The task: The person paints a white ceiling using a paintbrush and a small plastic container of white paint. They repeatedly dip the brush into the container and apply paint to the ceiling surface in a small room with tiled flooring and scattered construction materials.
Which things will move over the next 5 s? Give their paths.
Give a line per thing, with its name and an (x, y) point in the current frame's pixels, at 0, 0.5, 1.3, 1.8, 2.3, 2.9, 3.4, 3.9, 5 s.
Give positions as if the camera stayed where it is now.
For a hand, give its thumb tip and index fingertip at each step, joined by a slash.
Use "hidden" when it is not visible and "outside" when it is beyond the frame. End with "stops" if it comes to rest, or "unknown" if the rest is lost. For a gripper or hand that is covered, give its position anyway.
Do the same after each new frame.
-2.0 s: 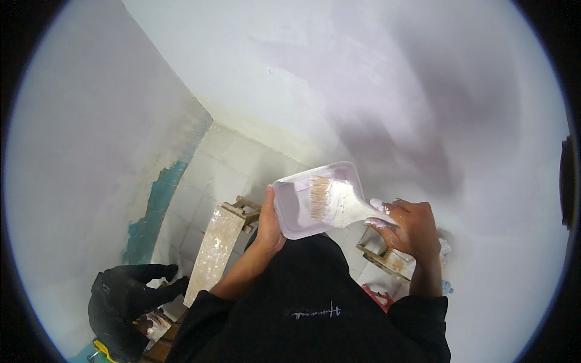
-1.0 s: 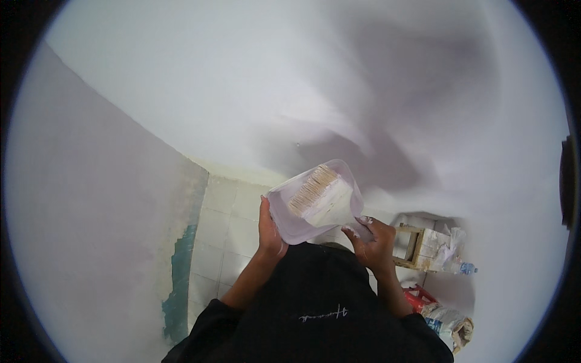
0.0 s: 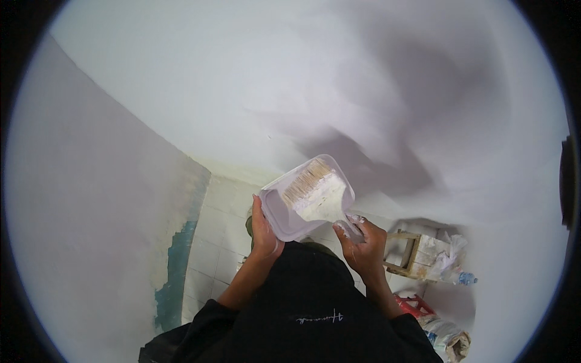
wide white paintbrush: (322, 196) (343, 165) (360, 190) (382, 183) (359, 198) (349, 186) (362, 184) (383, 107) (356, 36)
small plastic paint container: (305, 198) (286, 193) (261, 199) (256, 204) (257, 204) (259, 204) (265, 197) (271, 191) (282, 187)
left hand: (255, 196)/(280, 185) (237, 180)/(264, 173) (219, 186)/(241, 180) (212, 191)/(236, 185) (215, 191)/(238, 187) (220, 191)/(242, 187) unknown
right hand: (338, 227)/(347, 221) (344, 206)/(358, 197) (349, 221)/(359, 221) (358, 215)/(370, 213) (349, 231)/(360, 230) (337, 209)/(344, 209) (352, 209)/(361, 208) (368, 156)/(385, 151) (389, 107)/(385, 115)

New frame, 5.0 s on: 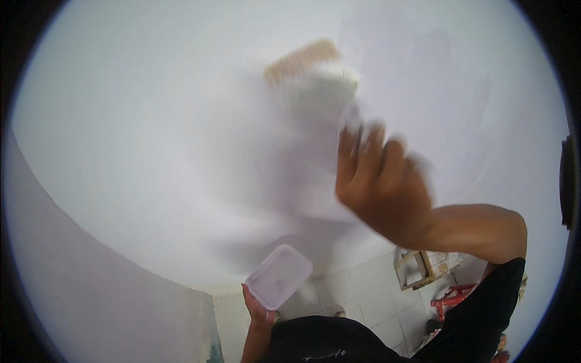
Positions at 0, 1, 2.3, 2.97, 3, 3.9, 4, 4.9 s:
wide white paintbrush: (318, 91) (333, 151) (381, 46) (364, 189) (340, 186) (332, 213) (344, 192) (340, 225)
small plastic paint container: (279, 277) (275, 282) (277, 286) (280, 285) (262, 293) (278, 288) (279, 288) (273, 291)
right hand: (371, 141)/(371, 150) (380, 194)/(376, 198) (466, 77)/(445, 58) (389, 221)/(389, 221) (401, 210)/(400, 208) (369, 236)/(366, 230) (383, 213)/(379, 205) (371, 242)/(368, 236)

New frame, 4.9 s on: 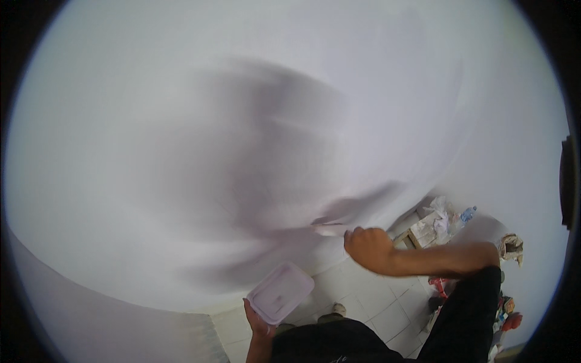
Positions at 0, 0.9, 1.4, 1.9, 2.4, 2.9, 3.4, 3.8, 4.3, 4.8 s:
wide white paintbrush: (330, 230) (291, 73) (287, 228) (318, 230) (391, 183) (257, 247) (398, 186) (377, 192) (347, 206) (344, 208)
small plastic paint container: (281, 293) (271, 294) (274, 297) (271, 302) (270, 297) (261, 301) (291, 300) (315, 292) (297, 301) (295, 306)
left hand: (246, 298)/(262, 286) (239, 299)/(254, 288) (242, 304)/(257, 294) (238, 309)/(253, 296) (235, 306)/(249, 293) (229, 305)/(244, 293) (255, 302)/(270, 288) (273, 297)/(290, 283) (259, 303)/(276, 288) (256, 309)/(274, 292)
right hand: (360, 241)/(357, 236) (338, 116)/(326, 96) (319, 253)/(321, 256) (340, 241)/(341, 235) (399, 214)/(398, 205) (298, 270)/(297, 259) (400, 207)/(405, 203) (376, 220)/(383, 213) (368, 227)/(368, 217) (357, 237)/(359, 232)

